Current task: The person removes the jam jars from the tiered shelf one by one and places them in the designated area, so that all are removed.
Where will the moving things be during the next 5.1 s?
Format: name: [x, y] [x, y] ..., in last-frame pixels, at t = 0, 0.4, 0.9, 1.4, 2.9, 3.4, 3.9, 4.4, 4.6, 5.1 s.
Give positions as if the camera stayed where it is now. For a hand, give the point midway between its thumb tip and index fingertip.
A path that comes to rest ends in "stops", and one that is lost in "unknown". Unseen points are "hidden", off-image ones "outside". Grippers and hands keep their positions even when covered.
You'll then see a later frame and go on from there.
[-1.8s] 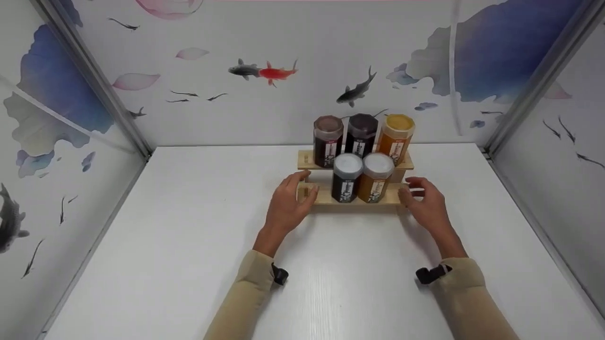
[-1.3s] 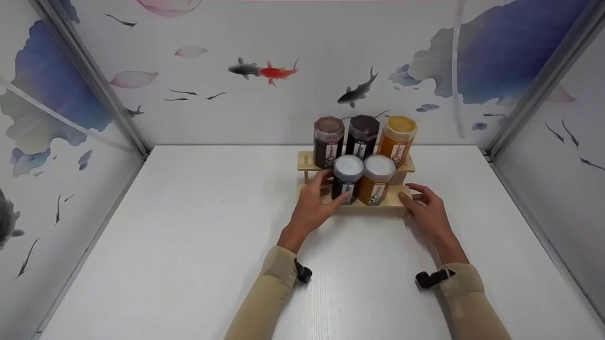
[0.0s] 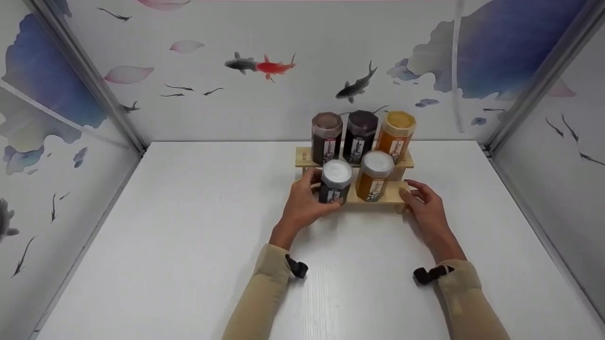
small dark jam jar with white lid: [335, 182] [314, 168] [276, 159] [275, 170] [279, 162] stops
small amber jam jar with white lid: [374, 177] [374, 177] [374, 177] [374, 177] [374, 177] [374, 177] [374, 176] [372, 177] [367, 179] [357, 168]
left hand: [338, 187] [319, 174] [283, 161] [281, 171] [295, 149] [362, 179] [377, 182] [375, 185] [371, 184] [364, 171]

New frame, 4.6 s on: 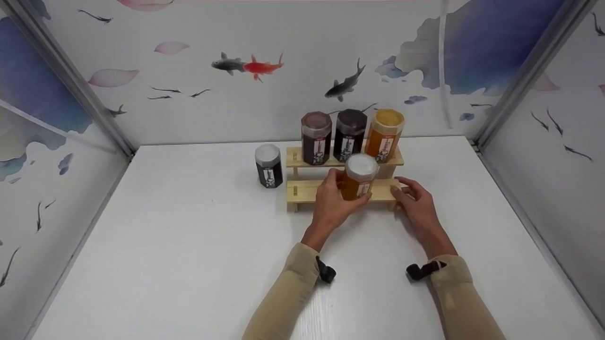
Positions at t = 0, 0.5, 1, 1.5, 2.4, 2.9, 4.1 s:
small amber jam jar with white lid: [358, 178] [348, 167] [298, 150] [249, 153] [242, 169] stops
left hand: [362, 182] [354, 170] [306, 154] [257, 153] [249, 169] [248, 168] [319, 140]

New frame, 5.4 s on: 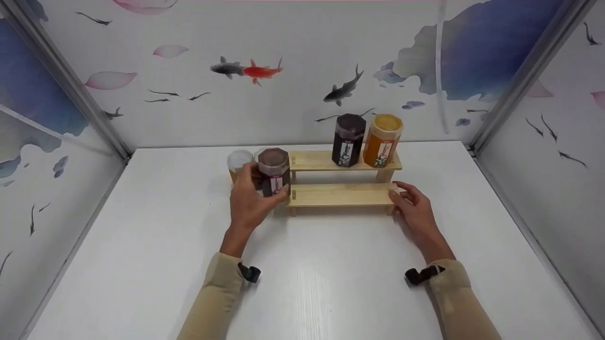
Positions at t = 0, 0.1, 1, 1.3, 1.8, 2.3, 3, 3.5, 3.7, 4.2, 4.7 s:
dark red jam jar with brownish lid: [274, 173] [271, 176] [271, 191] stops
dark purple jam jar with dark lid: [348, 141] [348, 141] [348, 141] [348, 141] [348, 141] [348, 141] [344, 142] [327, 152] [316, 156] [272, 150] [233, 161]
left hand: [279, 178] [276, 180] [276, 191] [277, 190] [290, 165] [342, 152] [350, 146] [337, 158] [326, 161] [282, 155] [244, 163]

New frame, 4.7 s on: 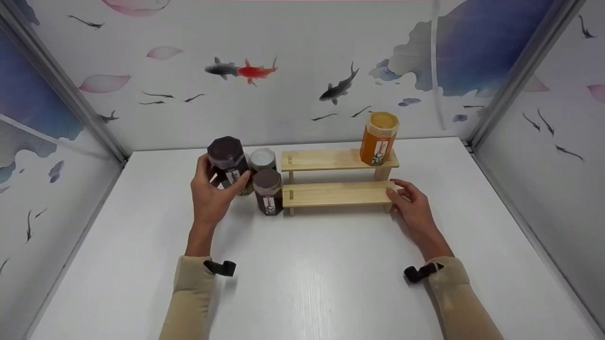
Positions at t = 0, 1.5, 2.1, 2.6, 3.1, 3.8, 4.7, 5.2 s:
dark purple jam jar with dark lid: [230, 162] [242, 192] stops
orange jam jar with yellow lid: [379, 139] [379, 139] [379, 139] [379, 139] [378, 138] [376, 142] [327, 157] [286, 151]
left hand: [240, 165] [249, 193] [252, 171] [323, 159] [375, 149] [376, 147] [331, 165] [292, 159]

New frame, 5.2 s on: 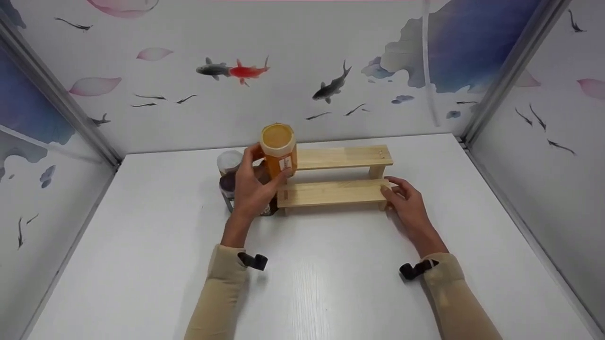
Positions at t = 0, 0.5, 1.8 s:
orange jam jar with yellow lid: [280, 151] [225, 158] [209, 192]
left hand: [285, 159] [230, 164] [217, 197]

